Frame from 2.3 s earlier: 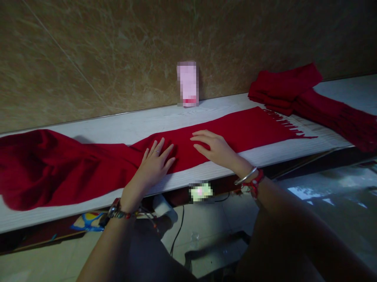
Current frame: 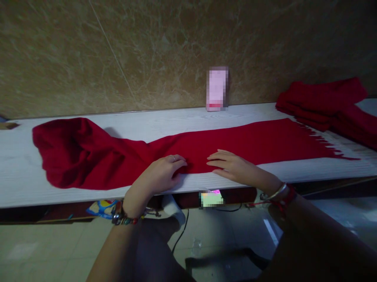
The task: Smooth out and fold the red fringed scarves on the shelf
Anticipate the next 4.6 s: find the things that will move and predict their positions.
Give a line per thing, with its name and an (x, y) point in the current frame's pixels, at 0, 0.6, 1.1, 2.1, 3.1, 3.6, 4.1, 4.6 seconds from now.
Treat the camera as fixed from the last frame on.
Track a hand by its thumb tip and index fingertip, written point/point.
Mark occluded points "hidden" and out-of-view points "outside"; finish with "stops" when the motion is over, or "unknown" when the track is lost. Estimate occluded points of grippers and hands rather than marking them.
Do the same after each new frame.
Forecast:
long red fringed scarf: (165, 149) (170, 146) (171, 147) (178, 148) (170, 149) (167, 154) (168, 153) (174, 153)
left hand: (178, 173)/(188, 166) (187, 163)/(192, 165) (189, 166)/(196, 168) (201, 170)/(208, 168) (200, 151)/(196, 141) (200, 151)/(194, 140) (203, 151)/(198, 140) (215, 152)/(208, 141)
right hand: (211, 170)/(203, 166) (228, 165)/(220, 167) (225, 163)/(218, 165) (217, 174)/(215, 174) (218, 153)/(213, 144) (257, 135)/(260, 122) (274, 137)/(274, 130) (294, 137)/(294, 131)

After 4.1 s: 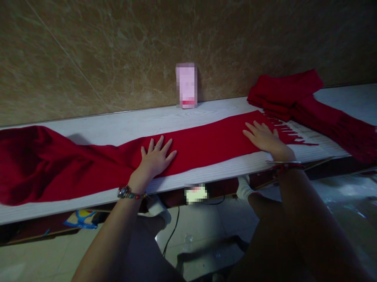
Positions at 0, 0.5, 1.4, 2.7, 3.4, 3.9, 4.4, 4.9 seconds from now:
long red fringed scarf: (138, 155) (147, 155) (152, 157) (149, 158) (146, 147) (145, 148) stops
left hand: (174, 150)/(171, 140) (185, 150)/(181, 140) (139, 168)/(147, 162) (98, 177)/(105, 171) (159, 168)/(165, 157) (168, 161)/(172, 152) stops
right hand: (242, 131)/(244, 124) (259, 129)/(261, 123) (184, 161)/(178, 153) (184, 160)/(178, 154) (183, 171)/(175, 170) (183, 171)/(176, 171) (184, 169)/(179, 170) (191, 165)/(174, 164)

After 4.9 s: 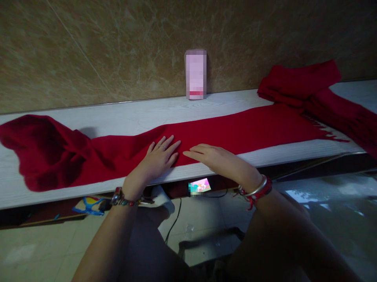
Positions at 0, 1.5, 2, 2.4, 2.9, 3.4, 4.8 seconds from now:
left hand: (175, 153)/(179, 143) (181, 157)/(190, 153) (183, 166)/(187, 162) (188, 157)/(192, 146) (191, 161)/(191, 144) (190, 165)/(183, 141) (191, 160)/(193, 153)
right hand: (200, 156)/(182, 155) (204, 153)/(198, 155) (204, 158)/(199, 161) (204, 162)/(200, 165) (196, 157)/(192, 144) (195, 156)/(192, 141) (208, 154)/(203, 156)

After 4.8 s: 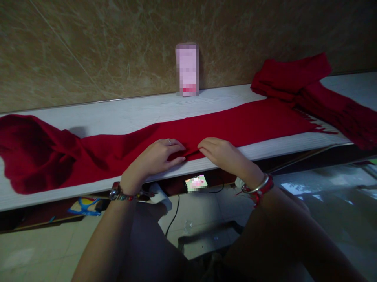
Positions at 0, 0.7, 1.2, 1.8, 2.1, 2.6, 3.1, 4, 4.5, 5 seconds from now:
long red fringed scarf: (145, 140) (146, 140) (145, 142) (143, 143) (145, 141) (143, 144) (145, 147) (148, 149) stops
left hand: (184, 157)/(186, 150) (178, 156)/(190, 153) (178, 163)/(185, 160) (183, 159)/(179, 140) unknown
right hand: (201, 150)/(196, 152) (199, 153)/(195, 158) (200, 157)/(195, 161) (197, 142)/(190, 134) (195, 149)/(189, 138) (233, 128)/(230, 118) (226, 126)/(224, 117) (234, 116)/(229, 110) (243, 113)/(239, 106) (255, 108)/(252, 104)

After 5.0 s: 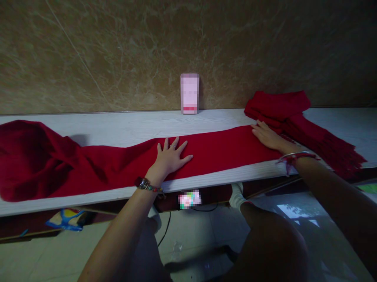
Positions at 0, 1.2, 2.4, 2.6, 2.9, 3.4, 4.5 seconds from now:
left hand: (191, 154)/(186, 142) (119, 145)/(127, 148) (121, 142)/(123, 140) (117, 142)/(117, 140) (138, 151)/(139, 138) (124, 160)/(130, 152) (166, 154)/(166, 143)
right hand: (247, 131)/(245, 127) (190, 159)/(185, 149) (192, 158)/(187, 149) (192, 158)/(187, 149) (192, 158)/(187, 149) (192, 158)/(187, 149) (184, 168)/(179, 155)

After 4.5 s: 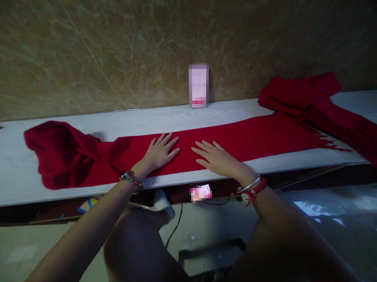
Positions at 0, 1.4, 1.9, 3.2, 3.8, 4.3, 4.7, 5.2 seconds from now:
long red fringed scarf: (158, 154) (161, 150) (161, 150) (161, 150) (161, 150) (163, 147) (159, 144) (160, 159)
left hand: (177, 149)/(176, 138) (203, 167)/(205, 155) (204, 168)/(207, 158) (202, 165)/(203, 165) (202, 164)/(200, 147) (218, 145)/(217, 132) (195, 142)/(192, 133) (198, 133)/(200, 130)
right hand: (196, 161)/(190, 149) (220, 162)/(213, 163) (219, 162)/(217, 164) (218, 164)/(215, 168) (217, 164)/(212, 150) (229, 162)/(224, 148) (228, 154)/(228, 141) (218, 165)/(208, 162)

